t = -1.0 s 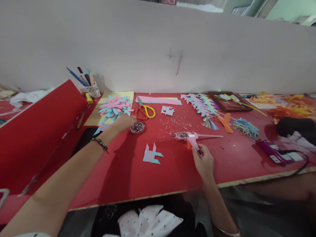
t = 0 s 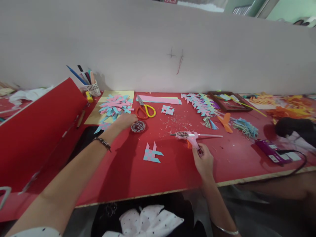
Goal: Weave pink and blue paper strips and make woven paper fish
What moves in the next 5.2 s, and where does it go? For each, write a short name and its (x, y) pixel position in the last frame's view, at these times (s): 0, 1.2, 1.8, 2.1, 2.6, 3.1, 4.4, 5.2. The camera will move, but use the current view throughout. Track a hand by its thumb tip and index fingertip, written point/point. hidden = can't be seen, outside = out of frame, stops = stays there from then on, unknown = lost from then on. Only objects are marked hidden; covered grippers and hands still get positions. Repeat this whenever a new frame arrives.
pink hot glue gun: (191, 138) (190, 138) (170, 147) (170, 147) (169, 148) (169, 147) (170, 146) (184, 139)
left hand: (133, 123)/(134, 125) (140, 144)/(140, 144) (139, 144)/(140, 145) (139, 145)/(140, 144) (138, 146)/(139, 146) (139, 147)/(140, 147) (144, 150)/(145, 152) (141, 150)/(141, 150)
right hand: (195, 147)/(194, 146) (192, 147)/(193, 145) (168, 159)/(174, 148) (169, 157)/(173, 147) (170, 156)/(173, 148) (170, 156)/(173, 148) (169, 156)/(173, 147) (179, 150)/(187, 142)

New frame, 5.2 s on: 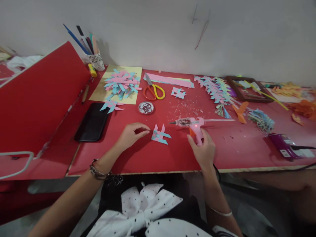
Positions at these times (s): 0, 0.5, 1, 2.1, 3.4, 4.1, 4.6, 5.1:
left hand: (149, 131)/(149, 132) (154, 136)/(153, 137) (154, 138)/(154, 138) (153, 140)/(154, 138) (151, 141)/(153, 139) (147, 140)/(148, 129) (149, 144)/(151, 134) (153, 138)/(153, 122)
right hand: (189, 135)/(197, 128) (178, 141)/(176, 133) (165, 148)/(157, 140) (165, 148)/(158, 141) (165, 148)/(158, 140) (166, 147)/(163, 135) (164, 147)/(158, 141) (166, 147)/(158, 141)

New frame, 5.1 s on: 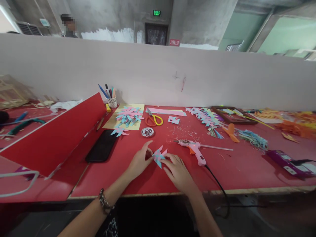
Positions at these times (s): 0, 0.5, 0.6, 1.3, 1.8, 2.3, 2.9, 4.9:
pink and blue woven paper fish: (159, 157) (133, 140) (127, 138) (132, 136) stops
pink and blue woven paper fish: (173, 120) (173, 120) (173, 120) (173, 120) (173, 120) (173, 120) (172, 119) (156, 158)
left hand: (154, 157)/(153, 143) (129, 137)/(124, 126) (123, 136)/(120, 124) (102, 142)/(102, 137) (113, 142)/(103, 130) (123, 139)/(122, 129) (133, 148)/(136, 140) (96, 153)/(93, 146)
right hand: (166, 167)/(158, 162) (170, 166)/(163, 167) (169, 166)/(163, 167) (168, 168)/(162, 170) (168, 169)/(161, 171) (174, 163)/(168, 166) (175, 122)/(173, 117) (161, 161)/(161, 156)

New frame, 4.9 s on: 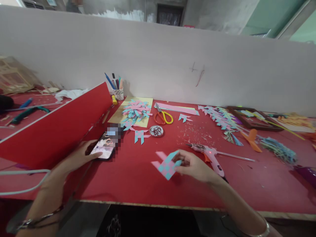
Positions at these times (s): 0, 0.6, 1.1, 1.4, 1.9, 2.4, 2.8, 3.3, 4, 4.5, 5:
pink hot glue gun: (209, 153) (209, 153) (209, 153) (210, 144) (204, 133) stops
pink and blue woven paper fish: (167, 165) (155, 178) (156, 175) (162, 155) (162, 141) (167, 146) (167, 150) (167, 153) (169, 145) (175, 155) (172, 164)
left hand: (100, 150)/(97, 141) (148, 172)/(151, 160) (154, 170)/(155, 164) (159, 153)/(158, 155) (159, 141)/(156, 145) (165, 148)/(162, 150) (167, 147)/(160, 155) (165, 146)/(158, 154) (165, 149)/(165, 150) (162, 140)/(164, 145) (155, 139)/(155, 139)
right hand: (174, 170)/(173, 163) (183, 163)/(178, 165) (211, 163)/(212, 160) (215, 152)/(212, 147) (209, 139)/(206, 138) (171, 146)/(172, 148) (169, 151)/(173, 156) (169, 152)/(176, 157) (171, 149)/(172, 149) (178, 148)/(177, 150) (169, 155)/(166, 156)

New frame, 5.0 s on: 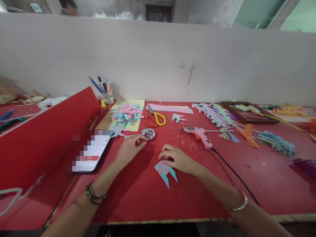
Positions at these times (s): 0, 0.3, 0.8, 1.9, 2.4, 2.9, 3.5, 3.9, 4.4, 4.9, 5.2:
left hand: (145, 144)/(146, 143) (144, 136)/(147, 135) (147, 131)/(150, 132) (147, 134)/(148, 135) (147, 131)/(147, 132) (147, 130)/(146, 131) (145, 125)/(142, 128) (144, 123)/(141, 126) (143, 122)/(140, 125) (141, 121)/(139, 124) (144, 126)/(141, 128)
right hand: (161, 161)/(159, 162) (165, 155)/(161, 157) (166, 153)/(162, 156) (167, 151)/(164, 155) (168, 150)/(165, 154) (168, 150)/(165, 153) (166, 146)/(162, 148) (150, 130)/(144, 133) (148, 131)/(143, 132) (148, 131)/(145, 133) (149, 127)/(148, 129)

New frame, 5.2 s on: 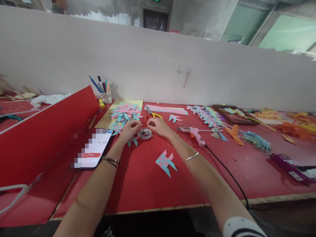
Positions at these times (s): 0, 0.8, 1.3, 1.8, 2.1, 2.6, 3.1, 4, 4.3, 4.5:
left hand: (145, 125)/(141, 127) (156, 131)/(156, 132) (154, 128)/(154, 126) (168, 138)/(167, 137) (168, 138)/(166, 138) (161, 137)/(159, 139) (147, 148)/(144, 151) (147, 140)/(147, 142) (132, 131)/(129, 132) (108, 134)/(101, 138)
right hand: (149, 126)/(148, 128) (168, 140)/(170, 142) (171, 139)/(171, 141) (173, 138)/(174, 140) (172, 138)/(173, 140) (170, 138)/(168, 138) (197, 141)/(201, 143) (196, 140)/(196, 138) stops

